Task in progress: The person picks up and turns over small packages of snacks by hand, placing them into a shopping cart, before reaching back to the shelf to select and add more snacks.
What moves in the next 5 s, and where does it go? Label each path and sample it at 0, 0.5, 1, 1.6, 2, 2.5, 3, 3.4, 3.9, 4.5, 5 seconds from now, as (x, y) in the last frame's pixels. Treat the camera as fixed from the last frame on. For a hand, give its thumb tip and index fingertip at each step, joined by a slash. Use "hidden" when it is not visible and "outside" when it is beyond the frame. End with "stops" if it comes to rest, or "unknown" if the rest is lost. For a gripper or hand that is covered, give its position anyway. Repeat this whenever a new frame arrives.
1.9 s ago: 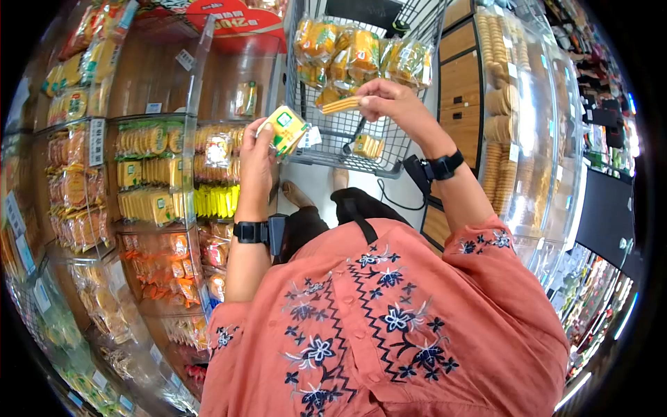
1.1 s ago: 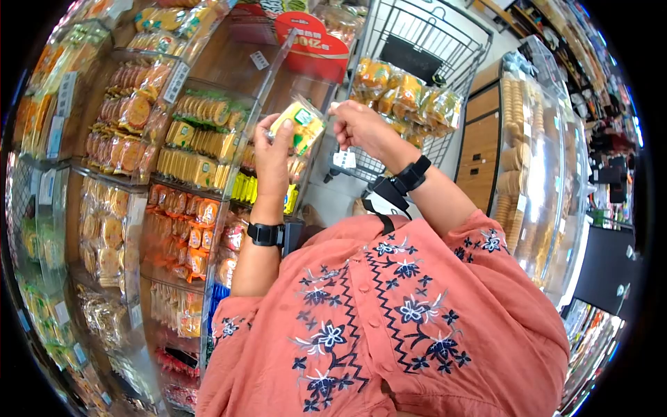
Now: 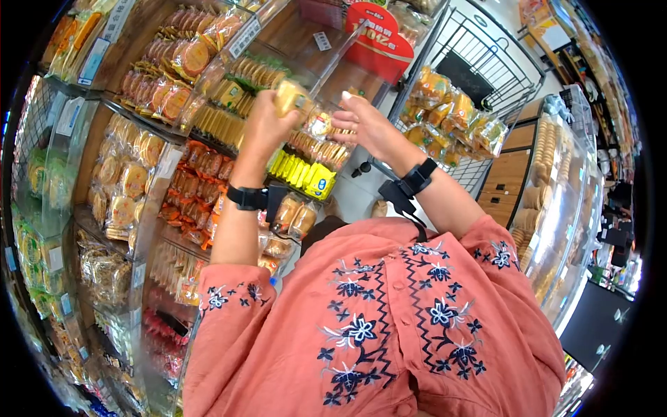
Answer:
yellow and green cracker packet: (288, 98) (239, 86) (232, 90) (239, 93) hidden hidden hidden hidden hidden hidden hidden
yellow and green cracker packet: (296, 101) (246, 89) (239, 93) (248, 98) (249, 99) hidden hidden hidden hidden hidden hidden
yellow and green cracker packet: (425, 183) (425, 183) (425, 183) (425, 183) (425, 183) (425, 183) (425, 183) (425, 183) (423, 183) (423, 176) (440, 139)
left hand: (293, 110)/(273, 93) (250, 100)/(234, 98) (241, 99)/(219, 91) (245, 104)/(225, 83) (246, 107)/(233, 79) (247, 107)/(224, 83) (359, 131)/(351, 118) (399, 154)/(392, 144) (404, 158)/(397, 150) (402, 157)/(396, 150) (409, 139)/(404, 139)
right hand: (348, 95)/(341, 102) (368, 108)/(361, 113) (369, 111)/(363, 116) (373, 118)/(368, 122) (373, 122)/(369, 125) (404, 129)/(398, 132) (436, 165)/(436, 167) (432, 177)/(430, 175) (426, 178)/(424, 177) (426, 172)/(426, 173) (451, 145)/(447, 144)

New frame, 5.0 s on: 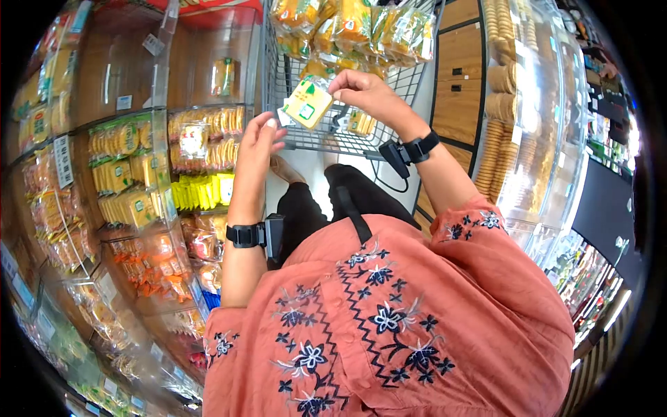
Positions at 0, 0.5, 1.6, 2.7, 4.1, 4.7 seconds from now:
yellow and green cracker packet: (307, 104) (245, 127) (256, 124) (283, 124) (219, 176) (224, 179)
yellow and green cracker packet: (356, 122) (356, 122) (356, 122) (352, 126) (247, 164) (232, 175)
left hand: (270, 121)/(273, 115) (232, 144)/(238, 130) (238, 129)/(241, 125) (268, 129)/(265, 123) (203, 159)/(227, 148) (213, 169)/(223, 154)
right hand: (337, 94)/(331, 93) (290, 108)/(279, 104) (313, 77)/(306, 80) (350, 114)/(354, 113) (229, 147)/(231, 138) (224, 134)/(226, 132)

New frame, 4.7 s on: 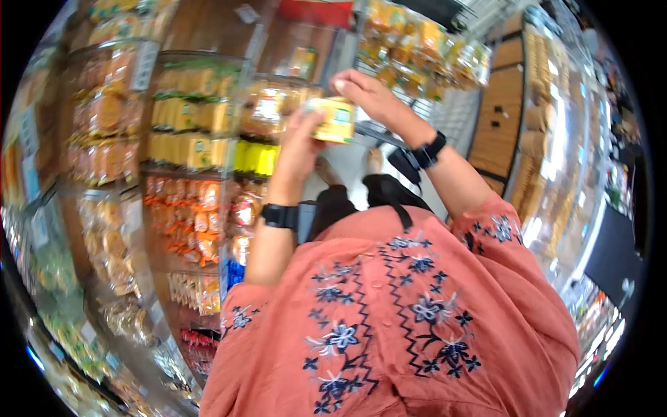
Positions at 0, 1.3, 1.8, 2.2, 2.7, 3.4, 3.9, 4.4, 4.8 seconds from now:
yellow and green cracker packet: (328, 120) (357, 103) (352, 104) (352, 105) (354, 106) (349, 115) (337, 112) (350, 115) (348, 115)
yellow and green cracker packet: (335, 120) (356, 121) (351, 123) (352, 122) (356, 117) (354, 117) (338, 114) (348, 121) (346, 123)
yellow and green cracker packet: hidden (414, 136) (410, 132) (407, 123) (401, 92) (359, 114) (342, 111) (354, 116) (352, 117)
left hand: (319, 109)/(325, 104) (350, 106)/(347, 104) (346, 108)/(342, 107) (344, 108)/(343, 107) (342, 95)/(351, 102) (351, 103)/(351, 100) (335, 104)/(332, 102) (346, 108)/(344, 109) (345, 108)/(342, 110)
right hand: (338, 84)/(333, 87) (417, 126)/(419, 133) (410, 130)/(411, 135) (407, 121)/(412, 124) (417, 81)/(400, 77) (364, 94)/(371, 96) (426, 122)/(426, 130) (418, 127)/(419, 131) (416, 129)/(417, 130)

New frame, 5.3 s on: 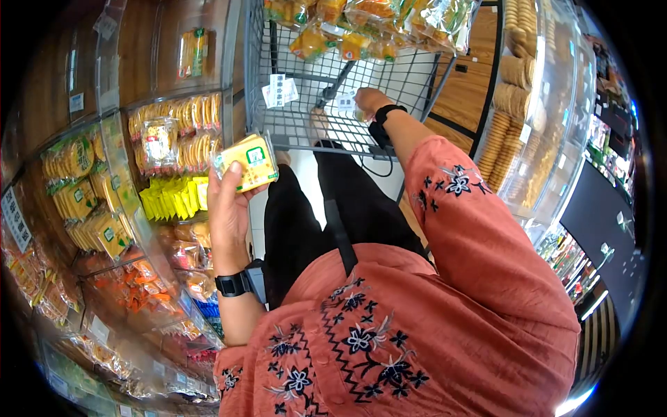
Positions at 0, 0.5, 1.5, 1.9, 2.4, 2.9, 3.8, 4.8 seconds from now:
yellow and green cracker packet: (245, 163) (227, 184) (325, 322) (384, 349) (371, 357) (318, 394) (120, 259) (62, 256)
yellow and green cracker packet: (248, 164) (231, 185) (329, 320) (392, 345) (376, 356) (335, 381) (138, 265) (66, 253)
yellow and green cracker packet: (251, 164) (235, 184) (334, 316) (398, 342) (380, 355) (350, 370) (155, 270) (69, 249)
yellow and green cracker packet: (360, 109) (358, 91) (483, 303) (441, 368) (406, 388) (386, 394) (168, 315) (70, 267)
left hand: (235, 162)/(238, 148) (214, 191)/(222, 161) (310, 353)/(320, 298) (368, 401)/(379, 332) (372, 401)/(354, 359) (367, 353)/(273, 406) (191, 288)/(103, 277) (82, 257)/(62, 256)
right hand: (358, 99)/(359, 104) (371, 93)/(362, 83) (520, 249)/(490, 232) (474, 344)/(445, 308) (458, 347)/(413, 294) (424, 377)/(328, 363) (111, 224)/(110, 223) (84, 207)/(114, 180)

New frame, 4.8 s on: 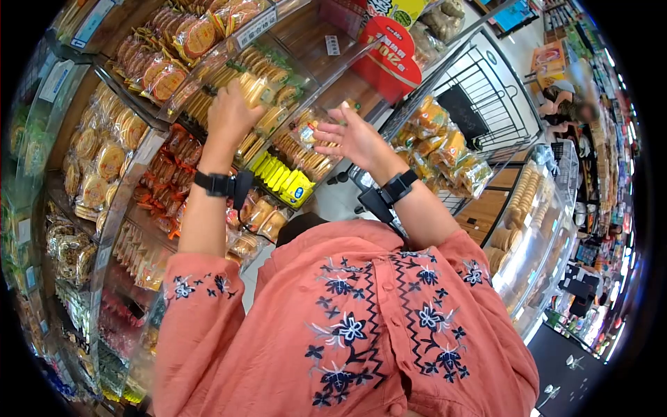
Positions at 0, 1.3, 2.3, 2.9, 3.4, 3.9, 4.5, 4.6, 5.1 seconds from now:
gray wire shopping cart: (459, 130) (459, 130) (459, 130) (459, 130) (459, 130) (442, 150) (451, 145) (454, 143) (467, 138)
left hand: (258, 107)/(238, 86) (255, 106)/(235, 84) (267, 96)/(251, 73) (258, 104)/(248, 83) (285, 104)/(282, 77) (372, 178)/(382, 150) (373, 168)/(376, 149) (376, 164)/(380, 145) (395, 139)/(398, 126)
right hand: (345, 104)/(328, 115) (347, 110)/(330, 123) (352, 120)/(336, 130) (406, 132)/(386, 139) (423, 170)/(418, 173) (432, 220)/(439, 222) (428, 226)/(424, 227) (432, 223)/(430, 225) (437, 213)/(437, 216)

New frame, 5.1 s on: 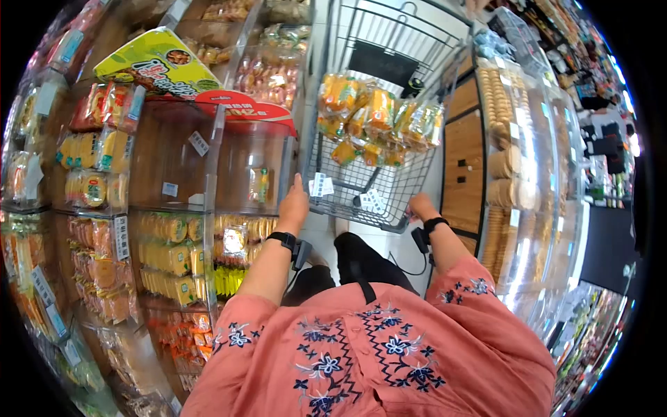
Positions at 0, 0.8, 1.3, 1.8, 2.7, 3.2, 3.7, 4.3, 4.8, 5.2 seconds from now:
gray wire shopping cart: (380, 120) (367, 105) stops
golden cake in clear and green wrapper: (258, 185) (258, 185) (258, 185) (258, 185) (258, 185) (259, 180) (264, 160) (262, 165) (241, 146) (239, 148)
left hand: (303, 193)/(299, 175) (300, 183)/(287, 173) (257, 191)/(249, 184) (247, 193)/(244, 194) (251, 185)/(241, 180) (269, 185)/(248, 181) (260, 161)/(247, 161) (263, 169)/(260, 172) (243, 153)/(229, 152) (242, 159)/(224, 164)
right hand: (405, 212)/(407, 214) (414, 186)/(417, 195) (325, 171)/(328, 173) (256, 186)/(260, 186) (274, 176)/(271, 175) (272, 174)/(271, 171) (261, 145)/(263, 151) (265, 148)/(262, 152) (271, 144)/(274, 148) (270, 146)/(271, 149)

